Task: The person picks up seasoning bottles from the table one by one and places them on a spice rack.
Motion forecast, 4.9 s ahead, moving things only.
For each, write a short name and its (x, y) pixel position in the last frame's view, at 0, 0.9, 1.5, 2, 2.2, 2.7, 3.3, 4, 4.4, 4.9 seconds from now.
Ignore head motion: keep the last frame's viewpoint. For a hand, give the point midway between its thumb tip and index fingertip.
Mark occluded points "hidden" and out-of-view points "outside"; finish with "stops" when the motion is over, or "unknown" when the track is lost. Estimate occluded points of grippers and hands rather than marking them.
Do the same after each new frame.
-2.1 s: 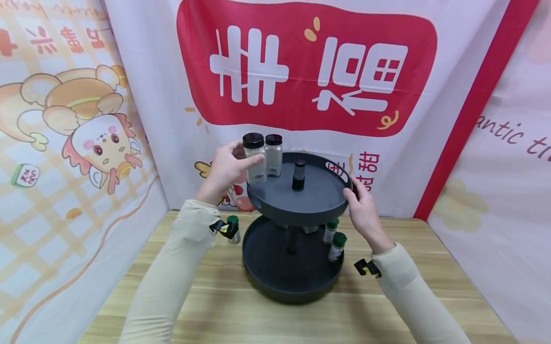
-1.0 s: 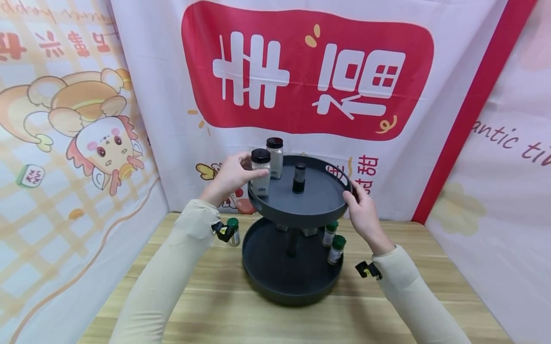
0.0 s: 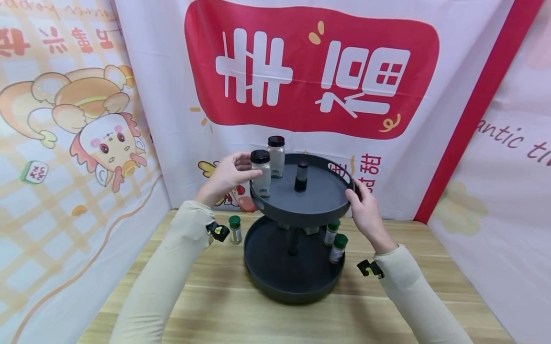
left hand: (254, 164) (228, 186) (217, 213) (207, 234) (201, 237) (191, 235) (199, 225) stops
right hand: (345, 181) (345, 182) (344, 184) (349, 181) (349, 177) (349, 169) (345, 170) (345, 171) stops

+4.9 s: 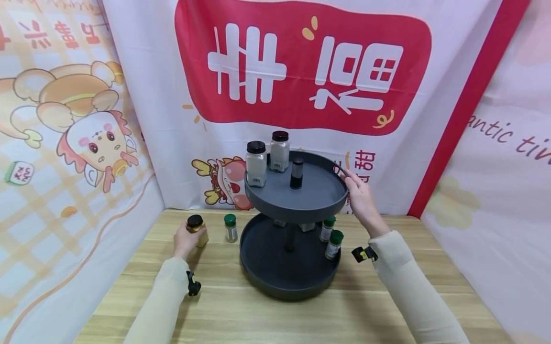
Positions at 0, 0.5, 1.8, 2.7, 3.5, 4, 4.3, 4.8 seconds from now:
black-capped jar of yellow seasoning: (197, 230) (194, 229) (215, 191) (221, 171) (232, 159) (245, 160) (252, 162) (257, 167)
left hand: (195, 226) (192, 224) (216, 187) (221, 164) (232, 150) (245, 151) (252, 153) (258, 161)

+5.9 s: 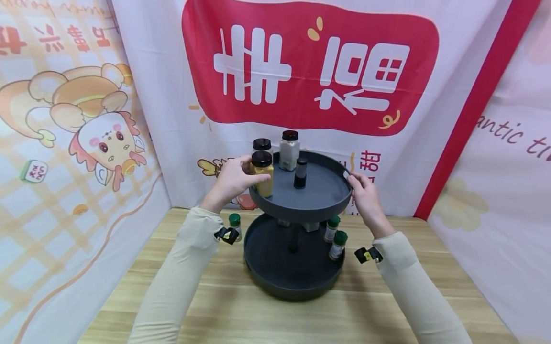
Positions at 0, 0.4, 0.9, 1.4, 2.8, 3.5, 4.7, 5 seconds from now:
green-capped spice bottle: (236, 226) (236, 226) (236, 226) (236, 226) (235, 226) (235, 225) (225, 218) (222, 207)
left hand: (263, 172) (258, 169) (241, 177) (228, 198) (232, 219) (235, 223) (226, 215) (225, 204)

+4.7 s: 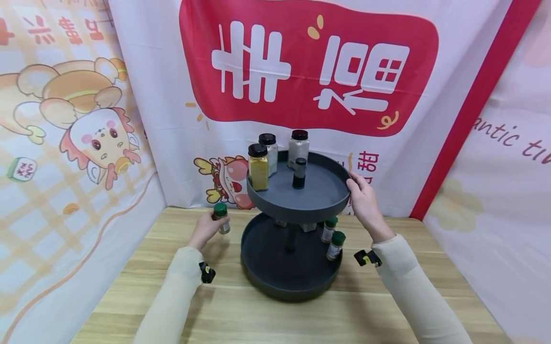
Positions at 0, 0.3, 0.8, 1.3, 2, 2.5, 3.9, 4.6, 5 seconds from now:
green-capped spice bottle: (222, 218) (219, 207) (219, 186) (223, 174) (230, 160) (241, 158) (260, 169) (261, 175) (263, 175)
left hand: (223, 215) (222, 203) (223, 185) (227, 170) (233, 155) (243, 152) (262, 167) (262, 171) (263, 173)

